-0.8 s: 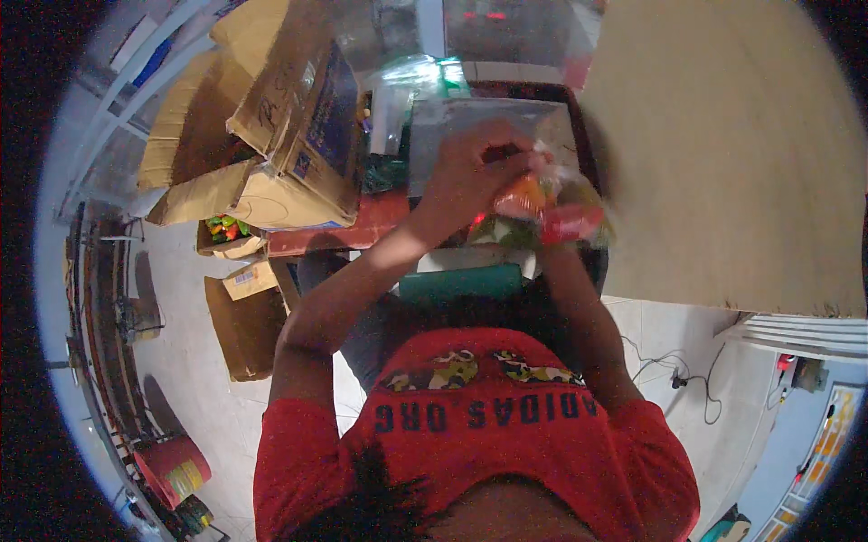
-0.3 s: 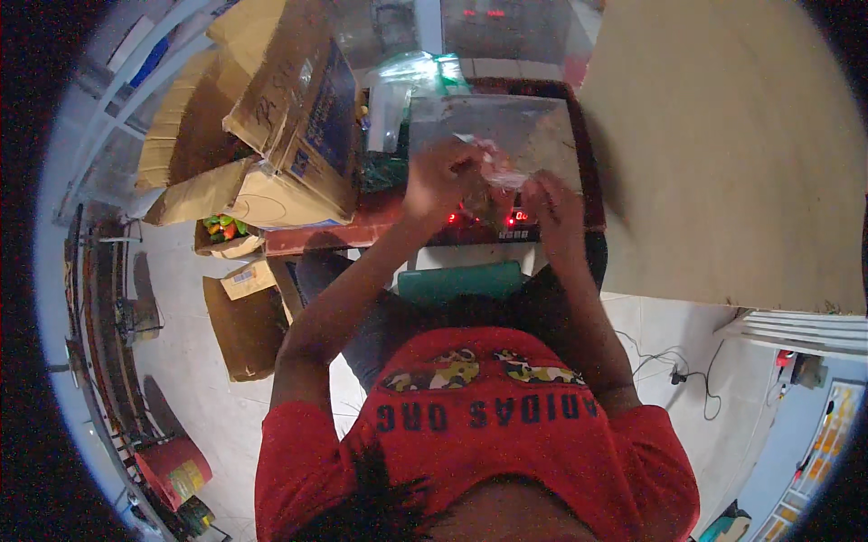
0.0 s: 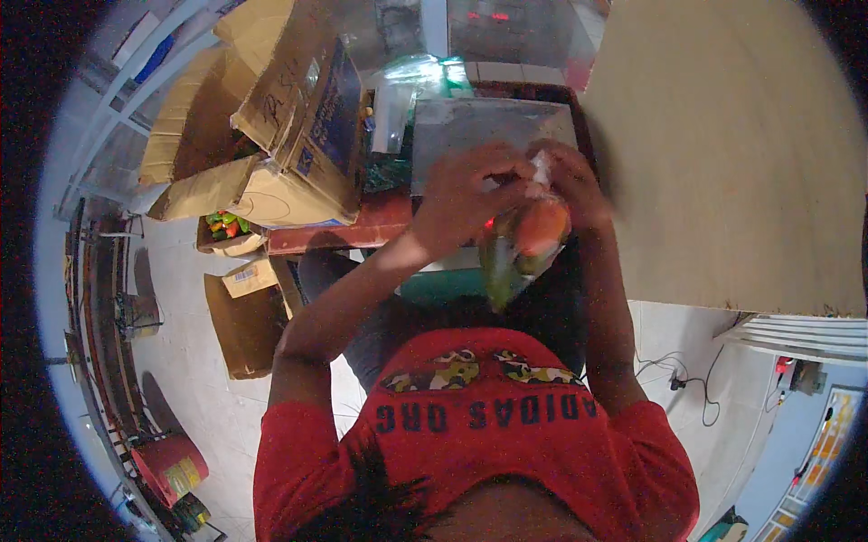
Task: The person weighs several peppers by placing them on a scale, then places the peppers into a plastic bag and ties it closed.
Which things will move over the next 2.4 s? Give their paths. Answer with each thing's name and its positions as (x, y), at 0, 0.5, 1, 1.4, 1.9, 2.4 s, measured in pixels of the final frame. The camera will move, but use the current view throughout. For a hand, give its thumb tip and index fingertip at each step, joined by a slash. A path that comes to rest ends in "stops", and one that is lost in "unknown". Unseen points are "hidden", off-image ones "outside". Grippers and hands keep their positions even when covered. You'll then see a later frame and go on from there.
clear plastic bag of peppers: (525, 237) (501, 176) (526, 234) (540, 226) (557, 222) (515, 162)
left hand: (522, 188)/(523, 173) (488, 168)/(481, 158) (517, 201)/(519, 185) (528, 175)/(530, 175) (535, 168)/(540, 169) (495, 160)/(492, 154)
right hand: (539, 168)/(526, 158) (505, 201)/(496, 207) (539, 177)/(530, 171) (547, 177)/(528, 160) (555, 188)/(535, 165) (509, 186)/(501, 194)

